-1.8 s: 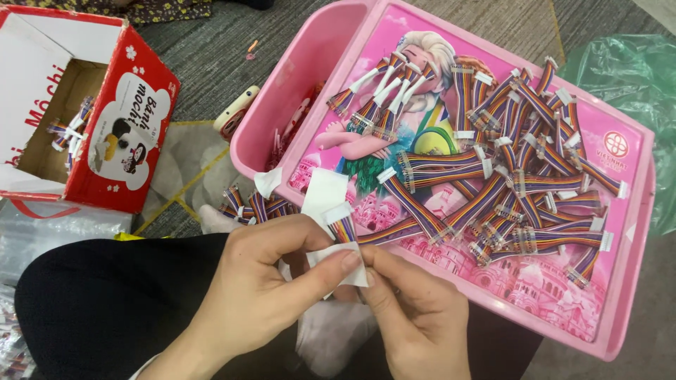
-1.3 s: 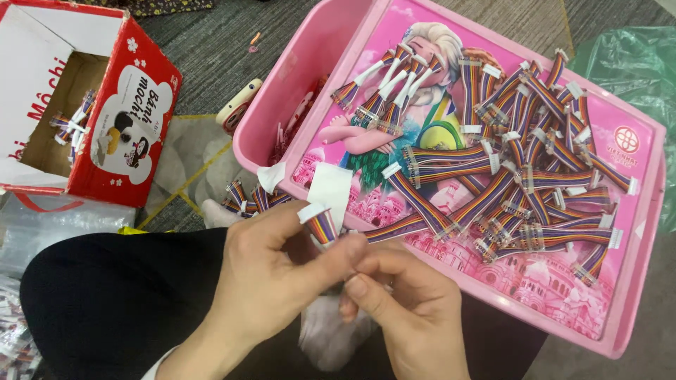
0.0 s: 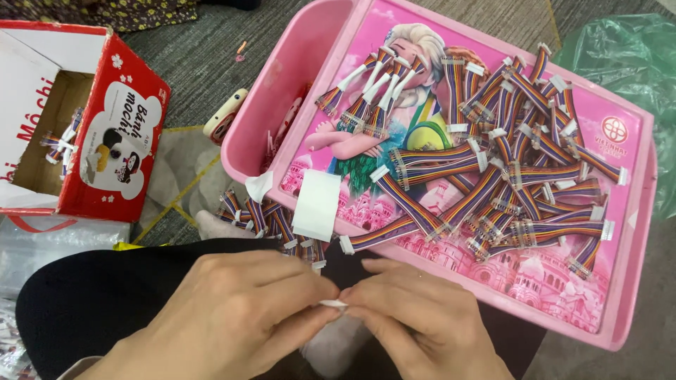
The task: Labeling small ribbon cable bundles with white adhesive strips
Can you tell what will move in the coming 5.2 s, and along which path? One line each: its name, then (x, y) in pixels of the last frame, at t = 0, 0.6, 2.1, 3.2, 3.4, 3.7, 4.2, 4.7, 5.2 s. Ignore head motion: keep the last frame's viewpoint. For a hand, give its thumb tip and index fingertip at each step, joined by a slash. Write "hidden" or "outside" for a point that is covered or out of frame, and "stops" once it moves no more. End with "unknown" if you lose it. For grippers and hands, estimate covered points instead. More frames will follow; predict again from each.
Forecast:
rainbow ribbon cable: (407, 202) (407, 202) (352, 288) (324, 167) (326, 167) (324, 165) (322, 171) (336, 231) (320, 254)
white adhesive strip: hidden hidden hidden hidden hidden (321, 202) (323, 202) (309, 275) (310, 285)
left hand: (328, 315)/(324, 300) (323, 310)/(320, 296) (358, 259)/(367, 236) (305, 192)/(300, 186) (308, 190)/(301, 184) (296, 196)/(290, 191) (321, 252)/(318, 245) (310, 272)/(294, 246) (325, 289)/(315, 294)
right hand: (355, 316)/(349, 305) (347, 331)/(342, 298) (352, 306)/(314, 314) (344, 185)/(334, 175) (342, 184)/(335, 178) (342, 182)/(335, 179) (341, 185)/(332, 180) (354, 249)/(335, 258) (341, 290)/(321, 264)

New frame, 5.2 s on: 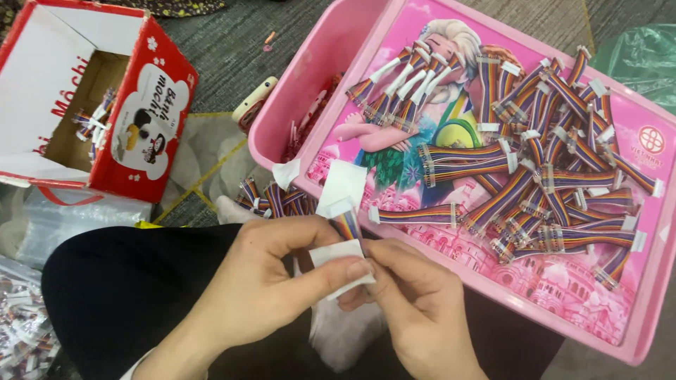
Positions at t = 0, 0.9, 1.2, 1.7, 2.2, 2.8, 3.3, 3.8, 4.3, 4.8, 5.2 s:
rainbow ribbon cable: (351, 237) (352, 259) (352, 284) (365, 285) (350, 285) (377, 263) hidden hidden hidden hidden hidden
rainbow ribbon cable: (416, 215) (416, 215) (416, 215) (416, 215) (416, 215) (416, 215) (430, 229) (375, 270) (347, 307) (355, 154) (355, 153)
white adhesive strip: (341, 266) (355, 242) (351, 268) (352, 286) (351, 284) (387, 268) hidden hidden hidden hidden hidden
left hand: (355, 272)/(343, 276) (314, 240)/(347, 265) (340, 290)/(333, 297) (335, 304)/(335, 294) (336, 290)/(336, 283) (389, 278)/(393, 270) (403, 150)/(407, 139) (366, 235)/(378, 218) (354, 333)/(353, 321) (331, 185)/(328, 180) (332, 178)/(328, 176)
right hand: (368, 274)/(348, 248) (375, 282)/(379, 269) (367, 300)/(375, 294) (372, 300)/(362, 287) (361, 294)/(356, 275) (388, 297)/(371, 300) (434, 246)/(422, 235) (381, 284)/(354, 284) (356, 332)/(335, 339) (371, 176)/(366, 172) (368, 175)/(363, 165)

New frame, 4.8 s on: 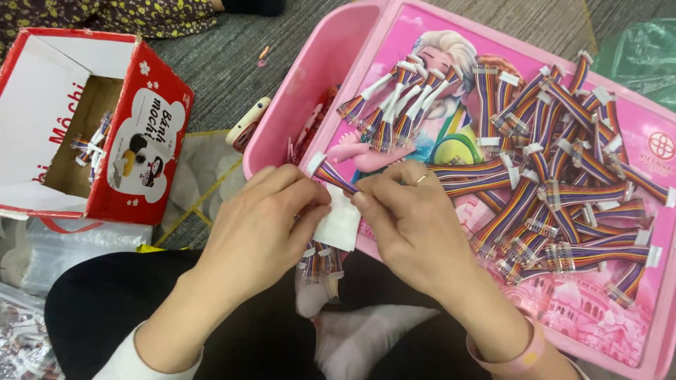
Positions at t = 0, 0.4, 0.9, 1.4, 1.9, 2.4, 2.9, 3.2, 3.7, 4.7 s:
rainbow ribbon cable: (341, 183) (341, 181) (342, 180) (338, 180) (354, 235) (343, 265) (328, 259) (326, 271) (340, 313) (337, 316)
white adhesive strip: hidden hidden (341, 217) (339, 217) (312, 295) (331, 300) (323, 276) (330, 279) (333, 298) (336, 315)
left hand: (321, 211)/(317, 206) (322, 204)/(317, 202) (325, 210)/(317, 207) (336, 276)/(334, 267) (317, 305)/(309, 270) (336, 304)/(333, 309) (336, 289)/(316, 298) (329, 242)/(339, 241) (323, 330)/(309, 326) (327, 326)/(327, 303)
right hand: (361, 202)/(356, 197) (358, 201)/(353, 190) (361, 199)/(354, 190) (358, 197)/(355, 191) (373, 259)/(356, 270) (358, 294)/(340, 276) (353, 310)/(345, 265) (348, 306)/(348, 292) (354, 329)/(363, 322) (360, 322)/(350, 307)

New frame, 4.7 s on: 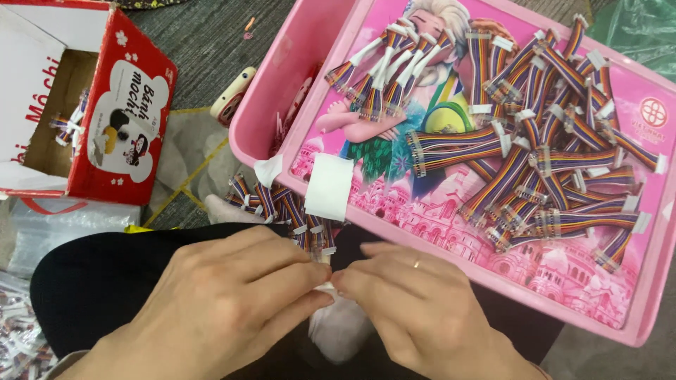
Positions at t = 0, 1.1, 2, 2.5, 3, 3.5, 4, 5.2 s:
rainbow ribbon cable: (461, 153) (467, 147) (361, 270) (337, 276) (338, 149) (342, 145) stops
left hand: (319, 298)/(319, 276) (447, 159)/(429, 144) (362, 230)/(376, 210) (331, 295)/(336, 288) (316, 176)/(314, 171) (312, 169)/(306, 159) (320, 175)/(315, 160) (324, 181)/(319, 178)
right hand: (352, 294)/(342, 279) (411, 253)/(401, 235) (362, 287)/(332, 292) (353, 299)/(344, 321) (354, 166)/(349, 159) (356, 163)/(354, 156) (356, 165)/(352, 153) (356, 162)/(352, 160)

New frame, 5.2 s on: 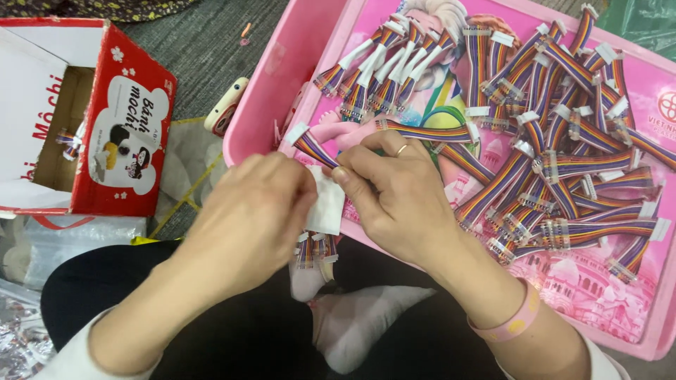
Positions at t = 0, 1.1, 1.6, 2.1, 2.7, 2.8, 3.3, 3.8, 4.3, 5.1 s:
rainbow ribbon cable: (323, 156) (332, 239) (351, 253) (317, 273) (316, 289) (303, 300) (329, 316) (315, 315) (323, 312) hidden
rainbow ribbon cable: (427, 133) (427, 133) (427, 133) (427, 133) (427, 133) (427, 133) (427, 133) (427, 133) (427, 133) (474, 127)
white adhesive strip: (325, 203) (296, 276) (322, 299) (307, 283) (317, 270) (313, 274) (316, 318) (315, 314) (323, 311) hidden
left hand: (309, 199)/(303, 195) (294, 304)/(282, 267) (308, 321)/(306, 303) (312, 292)/(288, 309) (286, 309)/(304, 302) (295, 342)/(325, 287) (302, 365)/(290, 344) (290, 326)/(293, 312) (314, 312)/(289, 320) (458, 134)/(461, 111)
right hand: (340, 177)/(336, 175) (352, 264)/(330, 275) (361, 284)/(348, 258) (344, 320)/(316, 280) (348, 310)/(349, 299) (338, 323)/(336, 311) (344, 324)/(335, 312) (338, 322)/(326, 315) (343, 319)/(330, 305) (389, 254)/(375, 240)

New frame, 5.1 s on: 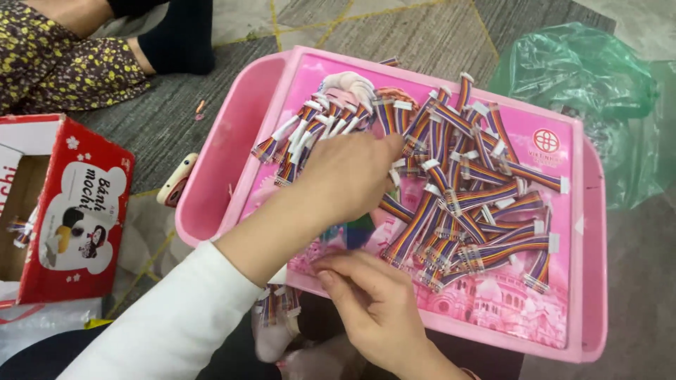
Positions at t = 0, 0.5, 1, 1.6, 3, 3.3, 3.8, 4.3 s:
rainbow ribbon cable: (395, 169) (334, 249) (286, 288) (272, 333) (269, 215) (270, 222) (299, 262) (262, 285)
white adhesive strip: hidden hidden hidden hidden (267, 252) (253, 326) (258, 323) (257, 309)
left hand: (380, 176)/(380, 158) (333, 223)/(343, 192) (268, 265)/(285, 238) (264, 356)/(268, 350) (272, 310)/(267, 304) (251, 341)/(227, 337) (236, 334)/(251, 324) (260, 309)/(251, 323)
right hand: (327, 279)/(315, 268) (345, 268)/(336, 249) (300, 320)/(284, 320) (285, 351)/(280, 376) (284, 226)/(284, 229) (290, 239)/(287, 256) (310, 285)/(296, 284) (284, 322)/(261, 301)

